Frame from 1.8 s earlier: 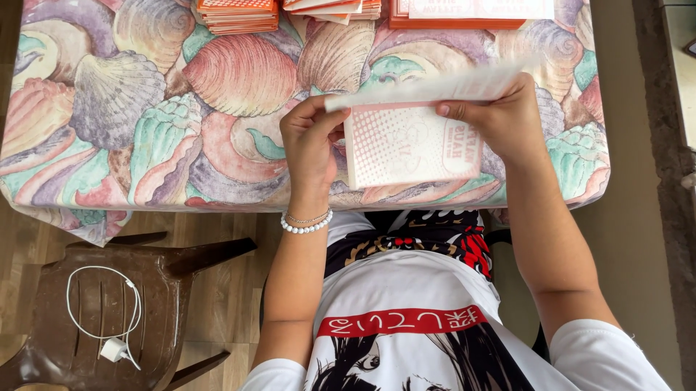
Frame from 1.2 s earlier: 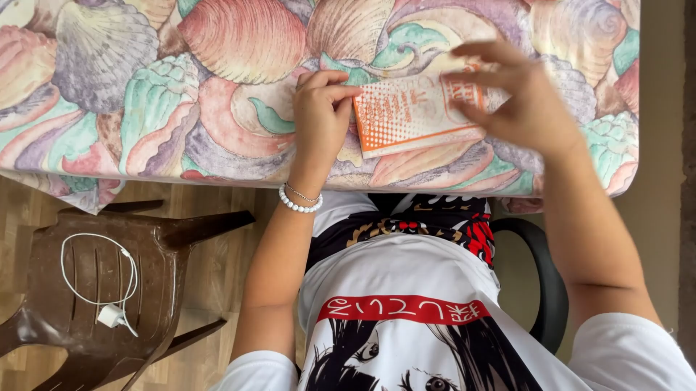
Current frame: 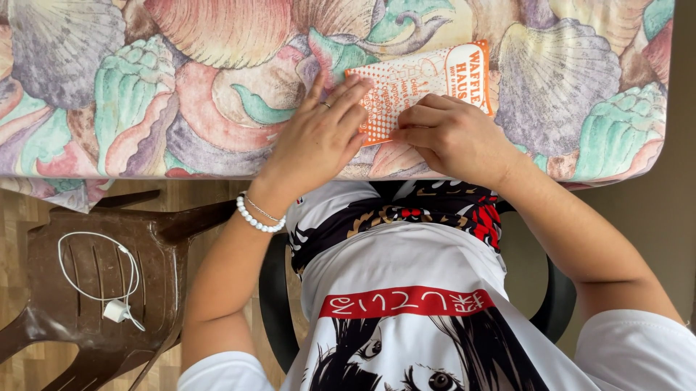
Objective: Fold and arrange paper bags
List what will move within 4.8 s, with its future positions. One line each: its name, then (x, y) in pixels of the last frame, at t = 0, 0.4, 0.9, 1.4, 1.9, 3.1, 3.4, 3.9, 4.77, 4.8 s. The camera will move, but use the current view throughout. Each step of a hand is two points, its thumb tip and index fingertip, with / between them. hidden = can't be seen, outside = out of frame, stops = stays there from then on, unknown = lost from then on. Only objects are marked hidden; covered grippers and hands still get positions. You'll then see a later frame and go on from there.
orange and white Waffle Haus paper bag: (419, 93) (426, 95) (419, 97) (420, 98) (421, 100) (422, 100) (420, 117) outside hidden hidden
left hand: (367, 130)/(369, 115) (366, 139)/(380, 93) (343, 87)/(337, 64) (342, 73)/(350, 74) (379, 148)/(380, 99) (370, 146)/(368, 110) (391, 141)/(376, 104) outside (214, 285)/(225, 275) (220, 289)/(229, 279)
right hand: (403, 136)/(395, 138) (414, 135)/(393, 139) (417, 137)/(391, 141) (412, 137)/(388, 140) (410, 143)/(393, 145) (482, 84)/(491, 59) (408, 155)/(421, 132) outside outside outside

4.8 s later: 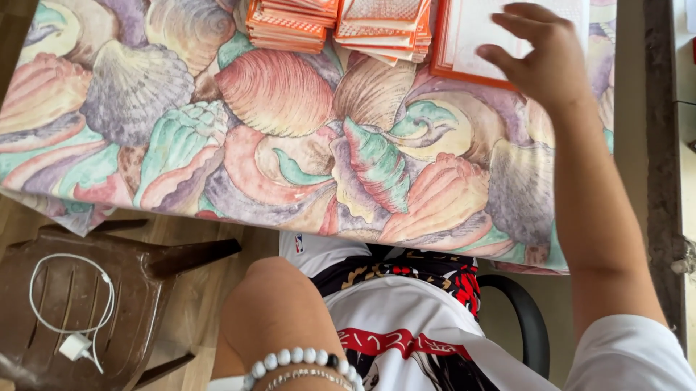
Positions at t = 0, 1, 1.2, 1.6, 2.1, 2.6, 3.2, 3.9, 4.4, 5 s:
Waffle Haus printed paper sheet with white liner: (500, 33) (522, 39) (524, 35) (512, 32) (513, 40) (562, 8) (463, 153) (476, 149) (470, 157) (469, 154)
left hand: (398, 291)/(387, 287) (470, 71)/(464, 78) (464, 61)/(466, 69) (466, 57)/(502, 41) (471, 73)/(473, 71) (474, 42)/(486, 50) (421, 133)/(415, 125) (411, 141)/(406, 130) (399, 140)/(396, 135) (397, 140)/(395, 134)
right hand: (478, 51)/(493, 18) (540, 59)/(530, 63) (490, 76)/(489, 69) (522, 41)/(512, 53) (497, 76)/(501, 86) (566, 59)/(578, 31) (456, 216)/(489, 163) (497, 164)/(542, 127) (498, 169)/(553, 126) (499, 166)/(549, 126)

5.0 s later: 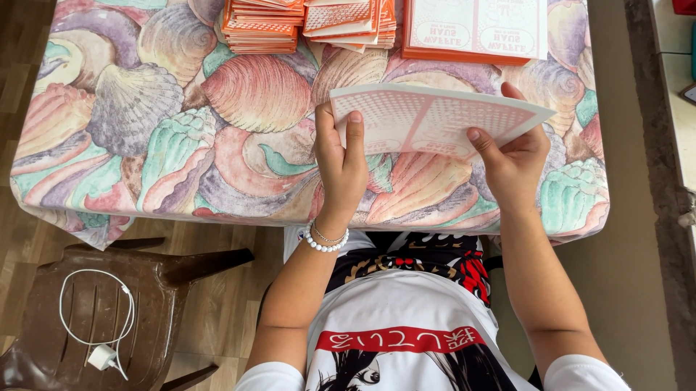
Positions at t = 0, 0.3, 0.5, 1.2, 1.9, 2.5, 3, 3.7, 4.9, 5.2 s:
Waffle Haus printed paper sheet with white liner: (430, 119) (432, 118) (434, 121) (407, 115) (424, 106) (428, 105) (427, 106) (429, 105) (435, 164) (432, 168)
left hand: (354, 111)/(355, 107) (354, 110)/(358, 108) (355, 114)/(357, 109) (351, 121)/(351, 126) (346, 118)/(348, 114) (341, 118)/(346, 109) (346, 122)/(348, 110) (348, 123)/(350, 114) (370, 111)/(373, 102) (366, 124)/(373, 119)
right hand: (466, 131)/(508, 85) (464, 132)/(507, 86) (464, 131)/(507, 86) (403, 80)/(406, 64) (472, 91)/(504, 36) (474, 99)/(493, 68) (478, 103)/(497, 69) (483, 106)/(504, 72) (409, 110)/(409, 109) (406, 119)/(402, 118)

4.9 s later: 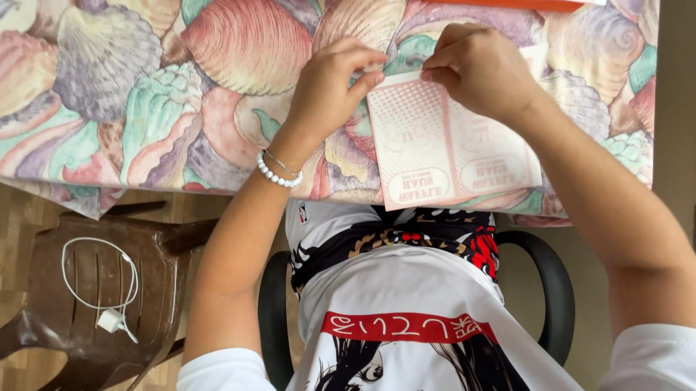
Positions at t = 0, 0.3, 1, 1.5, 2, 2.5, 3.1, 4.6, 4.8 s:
Waffle Haus printed paper sheet with white liner: (451, 136) (447, 139) (444, 147) (444, 150) (443, 147) (441, 148) (442, 151) (432, 150) (431, 152)
left hand: (379, 72)/(383, 60) (373, 87)/(382, 81) (367, 100)/(377, 99) (362, 98)/(366, 109) (360, 106)/(361, 112) (374, 129)/(394, 89) (381, 129)/(400, 96) (406, 117)/(420, 100) (403, 121)/(427, 89)
right hand: (424, 71)/(424, 70) (419, 81)/(415, 79) (425, 93)/(436, 106) (417, 105)/(402, 99) (417, 104)/(402, 98) (408, 105)/(415, 104) (425, 99)/(434, 107) (451, 94)/(455, 92) (464, 91)/(478, 97)

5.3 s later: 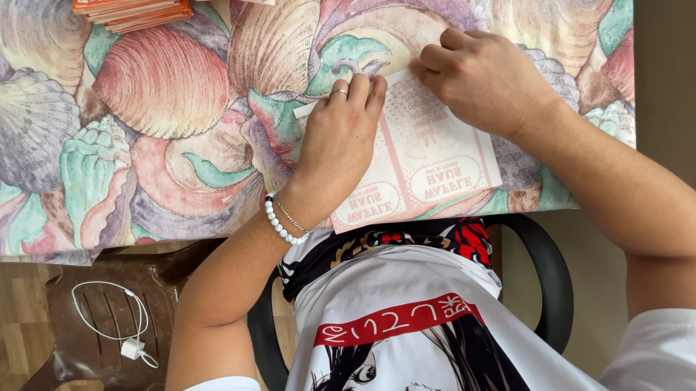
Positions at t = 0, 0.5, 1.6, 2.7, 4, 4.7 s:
Waffle Haus printed paper sheet with white liner: (396, 147) (395, 149) (390, 147) (421, 121) (433, 89) (391, 156)
left hand: (360, 113)/(379, 77) (369, 108)/(391, 67) (377, 104)/(399, 70) (387, 59)/(393, 31) (303, 120)/(336, 129) (321, 127)/(329, 158)
right hand: (429, 69)/(424, 70) (412, 79)/(421, 72) (474, 54)/(423, 61) (546, 140)/(627, 28) (427, 96)/(461, 76) (316, 66)/(317, 60)

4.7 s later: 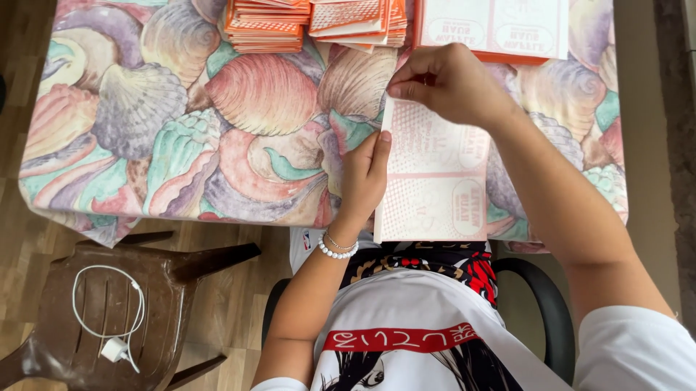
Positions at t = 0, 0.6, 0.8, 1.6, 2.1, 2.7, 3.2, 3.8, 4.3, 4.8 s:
Waffle Haus printed paper sheet with white liner: (435, 168) (423, 166) (424, 166) (430, 165) (430, 166) (431, 169) (425, 171) (418, 174) stops
left hand: (386, 136)/(384, 164) (365, 133)/(370, 109) (367, 133)/(373, 105) (373, 127)/(372, 109) (375, 131)/(370, 107) (376, 135)/(374, 103) (369, 132)/(382, 115) (376, 136)/(383, 105) (378, 122)/(400, 99) (373, 127)/(402, 104)
right hand: (391, 93)/(391, 90) (372, 99)/(370, 98) (379, 100)/(371, 100) (382, 107)/(370, 106) (387, 109)/(379, 109) (391, 111)/(401, 113) (397, 112)/(403, 112) (426, 115)/(429, 118) (445, 104)/(435, 107) (454, 117)/(456, 128)

